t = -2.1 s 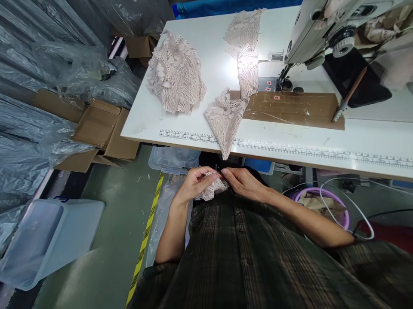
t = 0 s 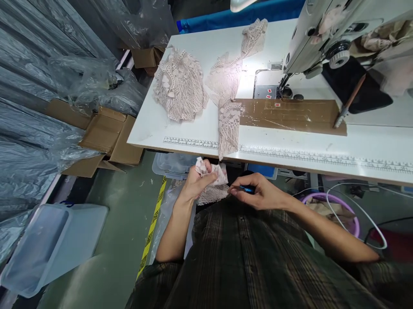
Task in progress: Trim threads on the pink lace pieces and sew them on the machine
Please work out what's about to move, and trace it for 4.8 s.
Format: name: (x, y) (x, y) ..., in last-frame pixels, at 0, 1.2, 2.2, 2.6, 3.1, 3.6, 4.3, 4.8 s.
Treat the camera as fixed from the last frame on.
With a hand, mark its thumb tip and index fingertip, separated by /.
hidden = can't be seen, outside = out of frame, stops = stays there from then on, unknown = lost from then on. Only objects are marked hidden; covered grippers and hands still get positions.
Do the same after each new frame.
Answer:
blue thread snips: (245, 189) hidden (231, 183) (228, 187) (219, 236) hidden hidden (234, 183)
pink lace piece: (212, 174) (211, 190) (208, 189) (203, 192) hidden hidden hidden hidden
pink lace piece: (229, 127) (229, 127) (229, 127) (221, 151) (210, 195) (210, 183) (209, 183) (210, 188)
left hand: (222, 178)/(209, 177) (215, 180)/(215, 182) (209, 183)/(204, 173) (200, 176)/(207, 170) (214, 178)/(220, 171) (217, 176)/(214, 176) (216, 174)/(214, 176) (212, 187)/(203, 175)
right hand: (232, 195)/(232, 200) (218, 174)/(219, 186) (217, 183)/(218, 176) (214, 187)/(216, 193) (217, 253)/(217, 254) (223, 169)/(224, 181) (219, 171)/(225, 181) (226, 186)/(221, 177)

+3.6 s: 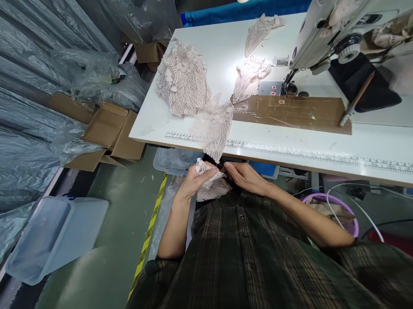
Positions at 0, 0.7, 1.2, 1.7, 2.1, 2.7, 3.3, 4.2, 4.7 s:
blue thread snips: hidden hidden (234, 179) (226, 151) (217, 179) (220, 223) (222, 175) (225, 182) (227, 176)
pink lace piece: (211, 178) (210, 178) (211, 183) (206, 191) (206, 191) hidden hidden hidden hidden
pink lace piece: (214, 127) (214, 127) (214, 127) (213, 121) (205, 146) (213, 194) (208, 193) (205, 188) (209, 182)
left hand: (218, 172)/(215, 172) (217, 170)/(215, 172) (212, 183)/(204, 171) (201, 168)/(211, 164) (183, 163)/(212, 166) (226, 179)/(223, 179) (216, 181)/(215, 182) (213, 178)/(213, 182) (210, 180)/(206, 171)
right hand: (225, 165)/(225, 177) (220, 167)/(226, 177) (226, 182)/(222, 173) (228, 154)/(230, 150) (220, 183)/(216, 180) (221, 234)/(219, 233) (224, 176)/(229, 190) (213, 187)/(219, 189) (218, 178)/(222, 172)

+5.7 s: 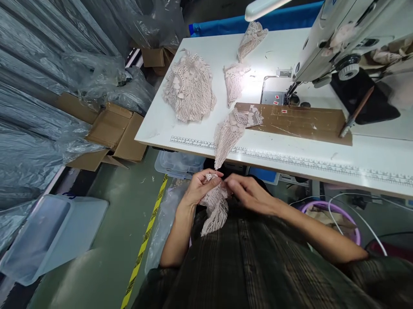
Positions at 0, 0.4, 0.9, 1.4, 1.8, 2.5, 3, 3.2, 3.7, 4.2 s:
blue thread snips: hidden hidden hidden (223, 190) (228, 189) (237, 179) (231, 205) (226, 176) hidden hidden
pink lace piece: (215, 206) (213, 189) (210, 189) (208, 190) (209, 190) (204, 180) hidden hidden hidden hidden
pink lace piece: (234, 130) (234, 130) (234, 130) (234, 130) (234, 130) (232, 168) (215, 200) (216, 194) (214, 193) (213, 192)
left hand: (221, 182)/(220, 178) (217, 178)/(219, 178) (214, 179)/(214, 184) (210, 177)/(211, 176) (212, 178)/(209, 172) (226, 204)/(220, 210) (219, 187)/(219, 187) (217, 185)/(215, 186) (215, 182)/(214, 184) (215, 182)/(215, 184)
right hand: (227, 188)/(224, 195) (218, 171)/(224, 183) (214, 175)/(220, 185) (213, 197)/(220, 194) (222, 194)/(224, 191) (226, 181)/(234, 188) (223, 210)/(224, 213) (227, 172)/(223, 184) (221, 172)/(221, 184) (219, 172)/(221, 184)

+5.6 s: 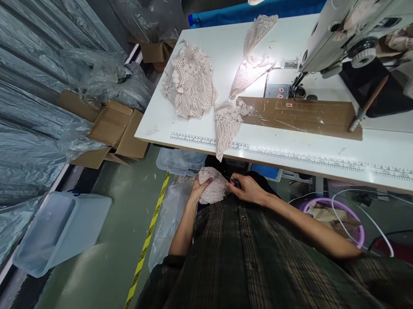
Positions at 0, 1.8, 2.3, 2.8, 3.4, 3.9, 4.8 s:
blue thread snips: (235, 183) hidden hidden hidden (253, 173) (244, 183) (246, 189)
pink lace piece: (228, 123) (228, 115) (228, 197) (222, 169) (227, 212) (221, 179) (226, 194)

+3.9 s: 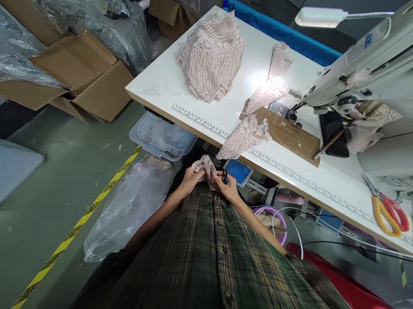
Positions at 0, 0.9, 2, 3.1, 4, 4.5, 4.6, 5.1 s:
blue thread snips: (225, 177) (228, 181) (213, 172) (219, 187) (239, 175) (220, 189) (219, 193) (218, 168)
pink lace piece: (206, 168) (211, 181) (201, 181) (207, 178) (207, 159) hidden hidden hidden
pink lace piece: (245, 136) (245, 136) (245, 136) (245, 136) (236, 165) (213, 174) (208, 180) (207, 178)
left hand: (209, 171)/(207, 169) (211, 174)/(210, 174) (210, 174)/(209, 176) (214, 162)/(207, 160) (211, 189)/(207, 192) (215, 162)/(220, 160) (220, 167)/(225, 174) (216, 171)/(213, 173)
right hand: (214, 176)/(213, 177) (221, 181)/(218, 181) (214, 170)/(212, 177) (214, 189)/(218, 191) (227, 171)/(230, 175) (216, 191)/(217, 196) (215, 196)/(215, 200) (221, 167)/(224, 181)

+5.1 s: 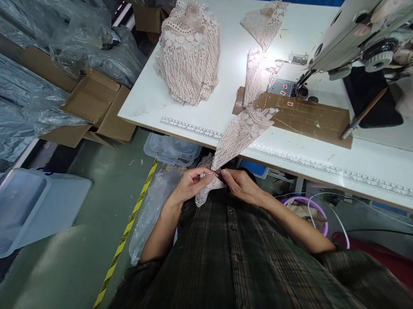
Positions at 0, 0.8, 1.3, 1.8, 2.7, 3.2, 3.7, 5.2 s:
blue thread snips: (219, 173) (225, 177) (228, 179) (246, 173) (221, 175) (222, 177) (223, 179) (223, 165)
pink lace piece: (209, 187) (205, 186) (207, 176) (206, 171) hidden hidden hidden hidden
pink lace piece: (241, 132) (241, 132) (241, 132) (253, 157) (212, 187) (211, 187) (208, 175) hidden
pink lace piece: (259, 76) (259, 76) (259, 76) (259, 76) (259, 76) (259, 76) (259, 76) (212, 194)
left hand: (216, 178)/(216, 179) (213, 177)/(212, 180) (217, 168)/(213, 155) (230, 196)/(228, 200) (219, 181)/(218, 181) (218, 179)/(215, 183) (210, 168)/(209, 162) (217, 172)/(218, 172)
right hand: (222, 173)/(229, 186) (215, 171)/(221, 182) (220, 181)/(225, 183) (233, 170)/(238, 171) (224, 174)/(228, 188) (219, 175)/(224, 187) (215, 185)/(221, 183) (226, 163)/(223, 173)

